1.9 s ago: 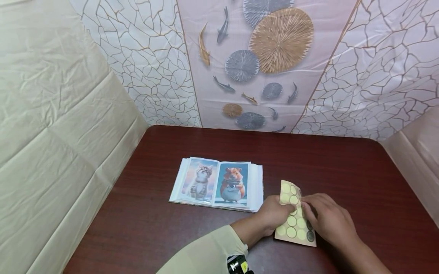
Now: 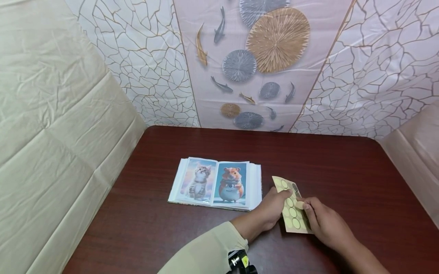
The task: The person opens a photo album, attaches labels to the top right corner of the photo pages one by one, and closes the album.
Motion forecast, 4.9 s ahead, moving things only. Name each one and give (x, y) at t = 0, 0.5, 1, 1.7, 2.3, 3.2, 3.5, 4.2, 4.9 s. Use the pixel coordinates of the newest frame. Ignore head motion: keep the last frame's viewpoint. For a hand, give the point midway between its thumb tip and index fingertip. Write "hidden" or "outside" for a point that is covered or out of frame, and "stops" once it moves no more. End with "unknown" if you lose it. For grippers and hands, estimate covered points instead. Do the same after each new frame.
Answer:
round gold sticker: (300, 205) (301, 206) (299, 208) (299, 206) (297, 205) (293, 191) (291, 188) (280, 183) (265, 178)
left hand: (292, 188) (292, 189) (293, 187) (292, 192) (272, 207) (237, 202) (228, 200) (221, 204) (220, 204)
right hand: (306, 203) (306, 203) (303, 205) (305, 201) (303, 203) (300, 190) (298, 187) (287, 182) (272, 177)

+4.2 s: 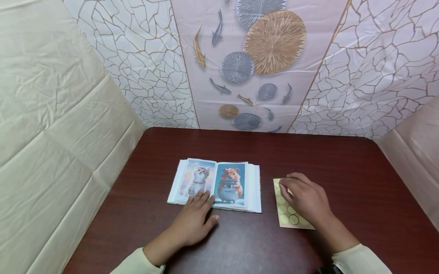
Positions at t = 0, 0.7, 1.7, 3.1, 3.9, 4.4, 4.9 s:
round gold sticker: (278, 183) (263, 178) (247, 170) (227, 166) (220, 164) (215, 164) (213, 164)
right hand: (285, 182) (270, 177) (253, 170) (231, 165) (226, 163) (223, 163) (221, 163)

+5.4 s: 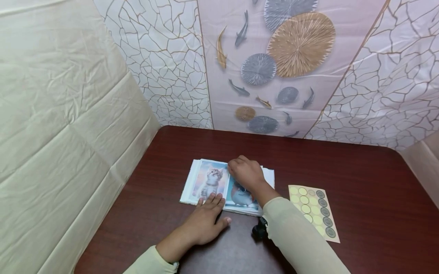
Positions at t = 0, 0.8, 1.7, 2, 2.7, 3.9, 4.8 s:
right hand: (233, 166) (233, 167) (233, 167) (233, 170) (227, 175) (267, 176) (288, 188)

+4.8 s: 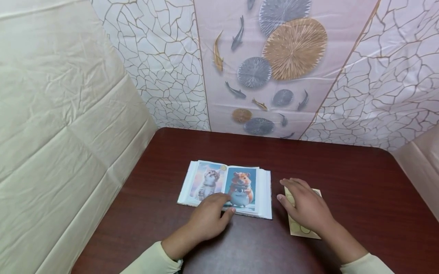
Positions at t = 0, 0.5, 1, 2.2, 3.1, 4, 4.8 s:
yellow sticker sheet: (297, 221) (297, 221) (297, 221) (297, 221) (311, 209) stops
left hand: (238, 203) (249, 207) (257, 210) (286, 221) (293, 209) (295, 199) (299, 199)
right hand: (283, 188) (293, 196) (299, 203) (296, 215) (301, 210) (300, 212) (299, 215)

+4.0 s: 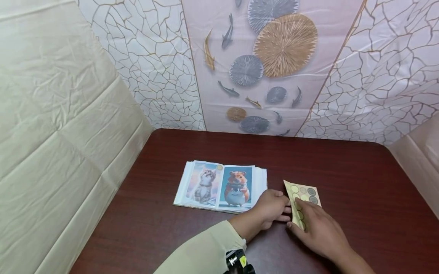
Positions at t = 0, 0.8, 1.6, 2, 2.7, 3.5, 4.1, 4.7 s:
yellow sticker sheet: (301, 206) (298, 206) (300, 211) (298, 214) (298, 215) (294, 219) stops
round gold sticker: (303, 190) (299, 190) (303, 188) (305, 191) (303, 192) (301, 198) (302, 200) (303, 203)
left hand: (290, 196) (294, 196) (297, 199) (304, 198) (301, 201) (301, 206) (300, 208) (301, 210)
right hand: (295, 210) (294, 213) (311, 194) (309, 194) (307, 196) (306, 199) (307, 201) (307, 206)

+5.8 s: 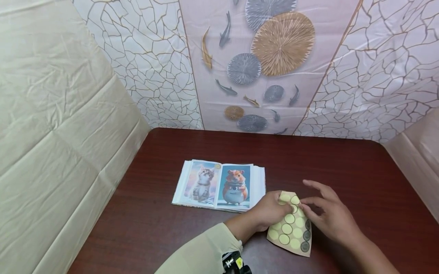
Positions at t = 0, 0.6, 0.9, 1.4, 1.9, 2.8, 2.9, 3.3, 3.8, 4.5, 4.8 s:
yellow sticker sheet: (292, 221) (292, 222) (294, 220) (295, 217) (294, 216) (299, 209) (300, 207) (305, 202) stops
round gold sticker: (300, 202) (301, 203) (304, 200) (309, 196) (313, 193) (317, 192) (319, 191) (319, 191) (319, 192) (308, 197) (307, 197)
left hand: (298, 206) (298, 208) (298, 206) (295, 203) (294, 201) (292, 192) (292, 191) (296, 187) (299, 186) stops
right hand: (304, 204) (306, 204) (309, 201) (315, 196) (321, 192) (325, 192) (326, 192) (328, 192) (325, 193) (315, 197) (314, 197)

